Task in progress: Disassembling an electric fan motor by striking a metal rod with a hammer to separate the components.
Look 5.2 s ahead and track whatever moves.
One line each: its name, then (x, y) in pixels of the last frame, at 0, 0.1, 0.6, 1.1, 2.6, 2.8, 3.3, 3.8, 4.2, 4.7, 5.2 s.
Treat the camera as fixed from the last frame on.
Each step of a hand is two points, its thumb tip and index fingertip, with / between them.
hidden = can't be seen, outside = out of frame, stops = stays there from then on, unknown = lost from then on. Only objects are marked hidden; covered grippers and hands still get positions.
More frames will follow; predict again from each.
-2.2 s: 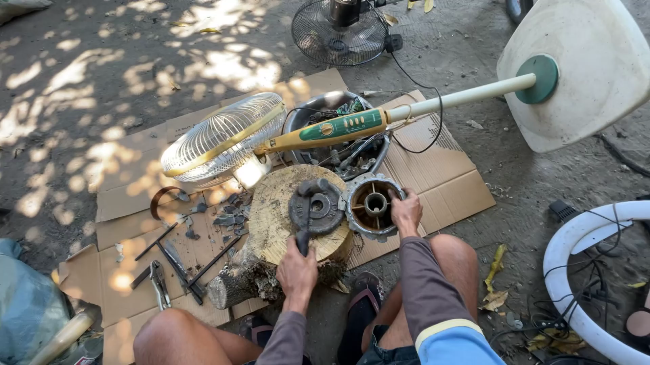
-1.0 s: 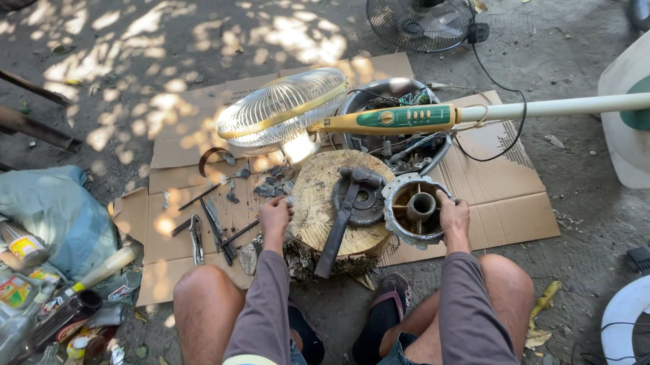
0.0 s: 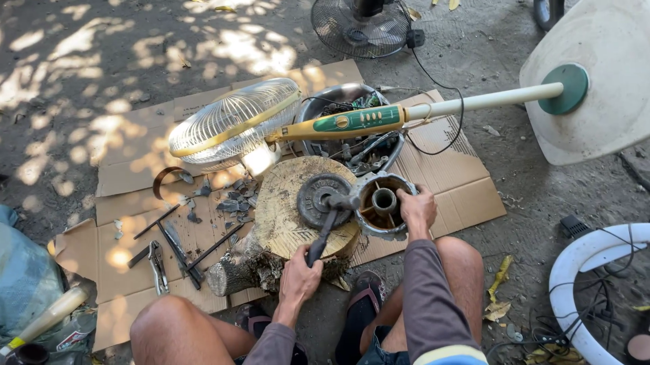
black-handled hammer: (325, 233) (331, 237) (319, 226) (341, 235) (313, 211) (318, 216) (325, 238) (336, 237) (271, 223) (334, 232) (312, 223)
left hand: (316, 263)/(314, 248) (322, 266)/(322, 252) (329, 246)/(328, 253) (348, 259)/(342, 254) (327, 238)/(323, 243) (329, 249)/(328, 252) (332, 269)/(332, 271) (340, 267)/(338, 266) (343, 222)/(332, 224) (340, 267)/(336, 264) (317, 253)/(307, 243)

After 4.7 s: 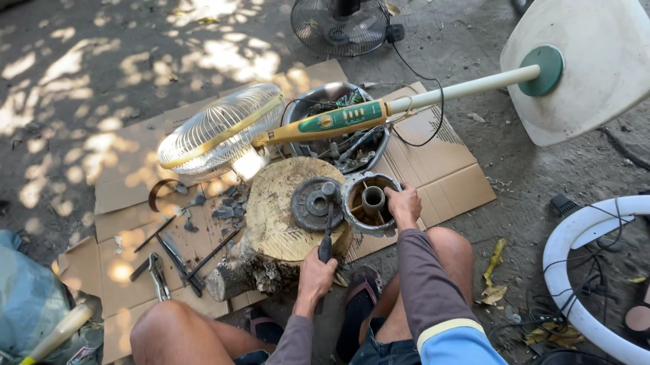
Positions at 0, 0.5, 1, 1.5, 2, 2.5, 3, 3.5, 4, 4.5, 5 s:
black-handled hammer: (327, 231) (306, 223) (307, 226) (307, 226) (307, 226) (312, 217) (308, 226) (314, 225) (344, 234) (332, 229) (330, 222)
left hand: (334, 265)/(331, 262) (311, 253)/(301, 243) (341, 207)/(341, 198) (341, 210)/(339, 202) (296, 220)/(288, 213) (311, 228)/(301, 220) (237, 276)/(230, 273) (314, 259)/(302, 244) (338, 266)/(335, 265) (335, 253)/(331, 253) (336, 244)/(332, 240)

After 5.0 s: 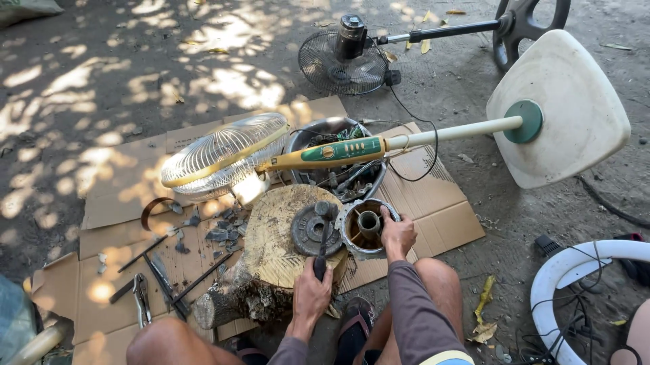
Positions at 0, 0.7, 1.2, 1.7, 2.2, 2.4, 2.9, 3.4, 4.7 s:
black-handled hammer: (323, 245) (305, 243) (318, 233) (309, 221) (313, 244) (311, 236) (325, 251) (306, 248) (297, 252)
left hand: (329, 268)/(325, 264) (317, 268)/(310, 270) (327, 253)/(325, 251) (325, 243)/(321, 251) (318, 272)/(313, 268) (323, 266)/(321, 264) (330, 279)/(324, 279) (315, 274)/(309, 274) (278, 252)/(273, 247)
right hand: (384, 209)/(399, 217) (386, 215)/(398, 221) (384, 213)/(394, 219) (384, 214)/(395, 221) (383, 216)/(394, 222) (381, 213)/(392, 220) (382, 214)/(393, 220) (380, 217)/(391, 222) (383, 222)/(395, 226)

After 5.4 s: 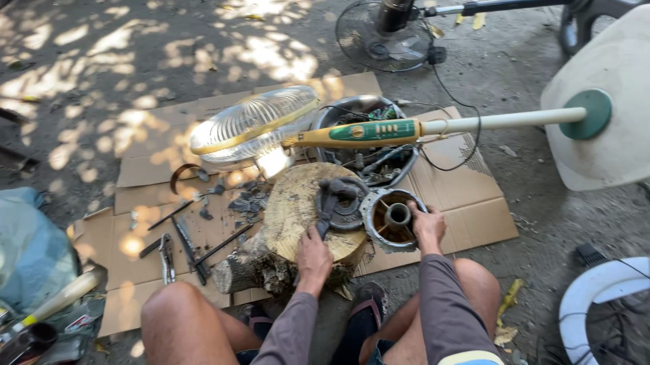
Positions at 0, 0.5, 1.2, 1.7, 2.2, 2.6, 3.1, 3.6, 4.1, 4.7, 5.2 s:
black-handled hammer: (326, 218) (349, 232) (322, 197) (343, 221) (328, 214) (327, 209) (327, 209) (327, 209) (327, 209) (331, 213) (330, 227)
left hand: (325, 245)/(313, 231) (351, 248)/(347, 247) (348, 221)/(346, 213) (349, 238)/(343, 251) (331, 235)/(321, 235) (355, 213)/(349, 210) (348, 213)/(345, 212) (347, 219)/(352, 212) (338, 211)/(332, 199) (354, 241)/(341, 218) (338, 250)/(331, 237)
right hand: (412, 204)/(423, 207) (405, 200)/(418, 205) (406, 196)/(419, 200) (404, 196)/(414, 199) (401, 199)/(411, 201) (404, 199)/(415, 202) (403, 198)/(414, 201) (404, 201)/(417, 203) (404, 200)/(418, 203) (399, 198)/(413, 198) (409, 197)/(418, 201)

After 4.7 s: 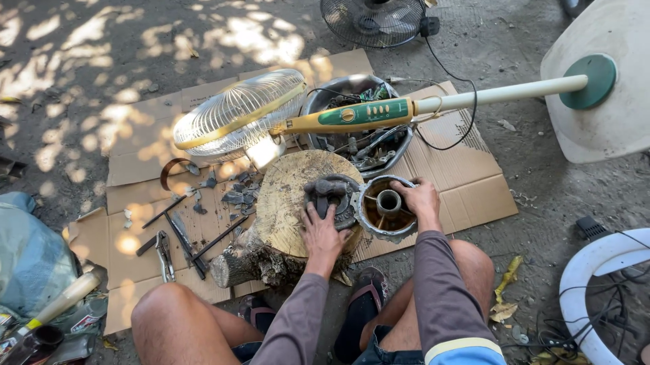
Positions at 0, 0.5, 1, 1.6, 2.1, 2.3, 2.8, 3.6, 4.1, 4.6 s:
black-handled hammer: (321, 208) (322, 223) (340, 229) (265, 203) (336, 235) (333, 200) (343, 220) (328, 217) (299, 224) (299, 224)
left hand: (348, 234)/(333, 211) (332, 243)/(325, 231) (346, 245)/(344, 240) (331, 211)/(332, 203) (342, 251)/(342, 253) (342, 222)/(342, 226) (350, 242)/(344, 251) (344, 238)/(336, 242) (335, 214)/(338, 195) (343, 208)/(348, 198)
right hand: (391, 186)/(407, 185) (401, 185)/(411, 189) (403, 186)/(415, 192) (399, 187)/(414, 192) (403, 185)/(421, 190) (403, 192)/(414, 188) (413, 198)/(412, 187) stops

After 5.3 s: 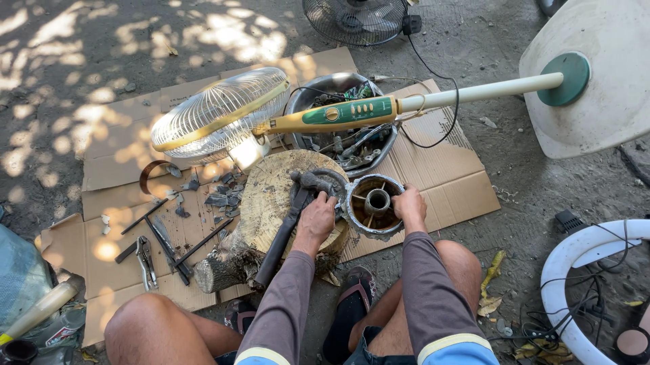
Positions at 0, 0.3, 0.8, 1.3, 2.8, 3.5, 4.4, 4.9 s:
black-handled hammer: (287, 225) (287, 225) (287, 225) (292, 220) (329, 217) (327, 211) (313, 181) (314, 214)
left hand: (331, 210)/(332, 207) (333, 210)/(332, 206) (264, 202)/(263, 197) (296, 236)/(286, 223) (338, 239)/(332, 241) (335, 237)/(329, 236) (327, 206)/(324, 212) (322, 240)/(314, 242)

